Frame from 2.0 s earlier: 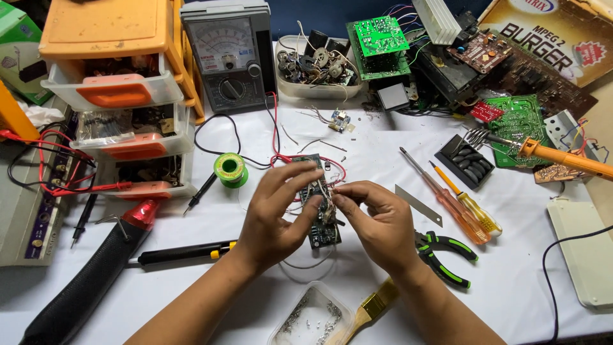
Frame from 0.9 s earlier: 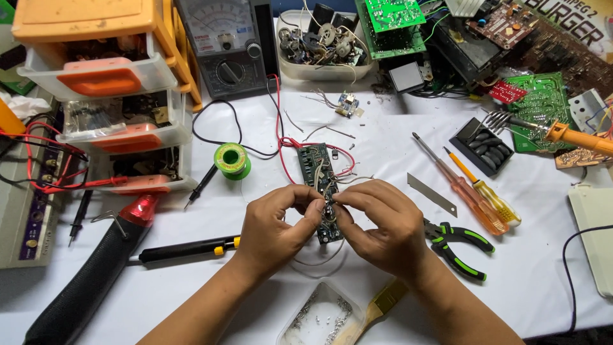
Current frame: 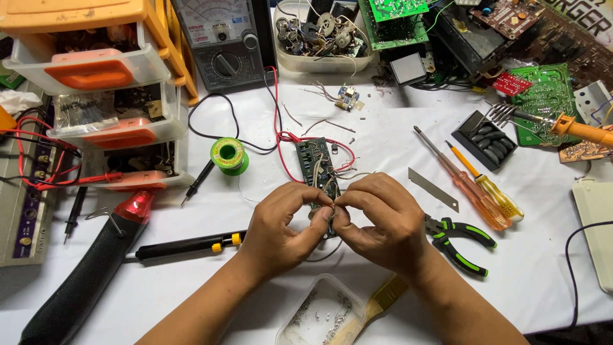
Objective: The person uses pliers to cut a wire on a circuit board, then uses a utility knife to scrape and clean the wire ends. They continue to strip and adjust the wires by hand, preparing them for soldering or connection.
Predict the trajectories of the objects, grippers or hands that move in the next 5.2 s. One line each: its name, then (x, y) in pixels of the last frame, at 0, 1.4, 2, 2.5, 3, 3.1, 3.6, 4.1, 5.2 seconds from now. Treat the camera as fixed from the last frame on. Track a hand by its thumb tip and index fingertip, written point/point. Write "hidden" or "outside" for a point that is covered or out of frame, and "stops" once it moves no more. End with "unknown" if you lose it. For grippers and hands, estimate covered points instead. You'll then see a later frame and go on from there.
dark green circuit board: (319, 188) (317, 203) stops
thin white and tan wires: (331, 202) (329, 201) (336, 213) (334, 212) (308, 198) (309, 193) (324, 194) (330, 198) (337, 210)
left hand: (329, 207)/(329, 201) (324, 199)/(324, 198) (333, 210)/(336, 207) (334, 214)/(340, 214) (300, 190)/(305, 189) (300, 187)/(303, 187) (317, 193)/(319, 188) (327, 203)/(329, 199) (337, 213)/(338, 205)
right hand: (340, 197)/(334, 206) (334, 198)/(335, 197) (342, 204)/(342, 214) (344, 214)/(343, 221) (364, 207)/(367, 213) (367, 199)/(370, 206) (359, 176)/(358, 175) (338, 193)/(336, 198) (345, 201)/(343, 210)

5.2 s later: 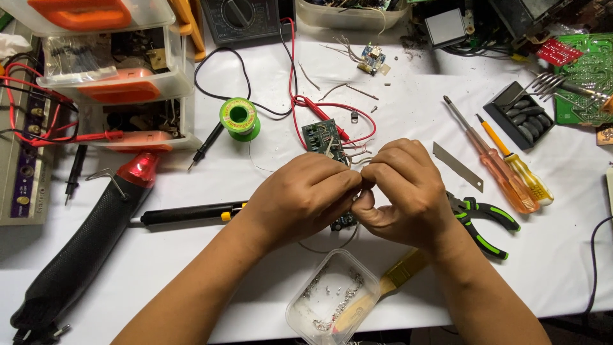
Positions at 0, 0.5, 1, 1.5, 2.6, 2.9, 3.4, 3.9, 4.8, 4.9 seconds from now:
thin white and tan wires: (358, 184) (348, 174) (343, 165) (349, 168) (350, 173) (349, 170) (347, 171) stops
left hand: (358, 188)/(359, 179) (346, 174)/(346, 166) (335, 163)/(334, 135) (341, 168)/(337, 141) (343, 174)/(347, 144) (341, 170)/(335, 130) (342, 171)/(337, 134) (340, 172)/(340, 129) (340, 174)/(327, 118) (337, 179)/(324, 119)
right hand: (367, 175)/(365, 185) (409, 155)/(408, 157) (371, 148)/(373, 140) (355, 163)/(358, 165) (368, 171)/(358, 185) (357, 162)/(362, 164) (351, 162)/(352, 168) (353, 175)/(350, 179) (360, 168)/(354, 174) (367, 165)/(358, 169)

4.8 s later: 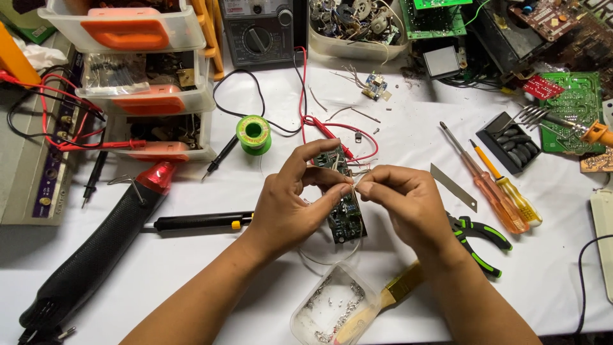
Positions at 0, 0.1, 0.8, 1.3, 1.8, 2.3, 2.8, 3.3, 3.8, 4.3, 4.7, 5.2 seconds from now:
thin white and tan wires: (353, 187) (351, 188) (349, 203) (347, 201) (350, 194) (342, 200) (344, 197) (346, 197) (346, 193) (347, 196) (345, 191) (349, 197)
left hand: (347, 188)/(338, 137) (344, 193)/(334, 137) (341, 207)/(347, 145) (336, 206)/(348, 165) (347, 200)/(350, 188) (341, 205)/(339, 202) (340, 198)/(344, 193) (341, 195)/(344, 195) (342, 194)/(341, 193) (342, 197)/(349, 193) (340, 191)/(342, 190) (344, 198)/(350, 197)
right hand: (364, 184)/(358, 190) (371, 181)/(363, 185) (360, 197)/(356, 202) (356, 193)/(358, 200) (356, 188)/(356, 196) (347, 198)/(349, 201) (349, 190)/(350, 195) (351, 199)/(350, 206) (351, 194)/(354, 195) (350, 191)/(349, 199) (358, 191)/(361, 187) (354, 194)/(352, 200)

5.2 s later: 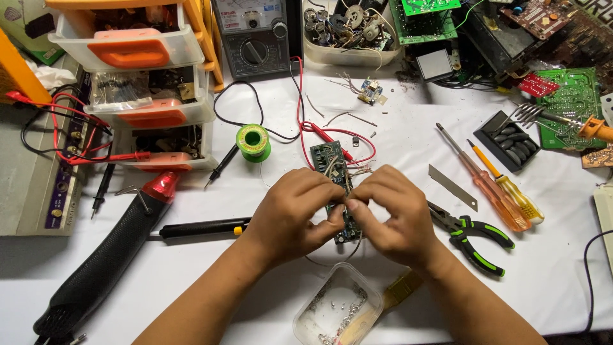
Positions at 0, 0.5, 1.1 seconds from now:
thin white and tan wires: (345, 199) (343, 195) (346, 177)
left hand: (340, 201)/(346, 199) (335, 195)/(339, 195) (334, 185)/(336, 174)
right hand: (350, 197)/(348, 202) (351, 195)/(349, 195) (369, 177)/(358, 172)

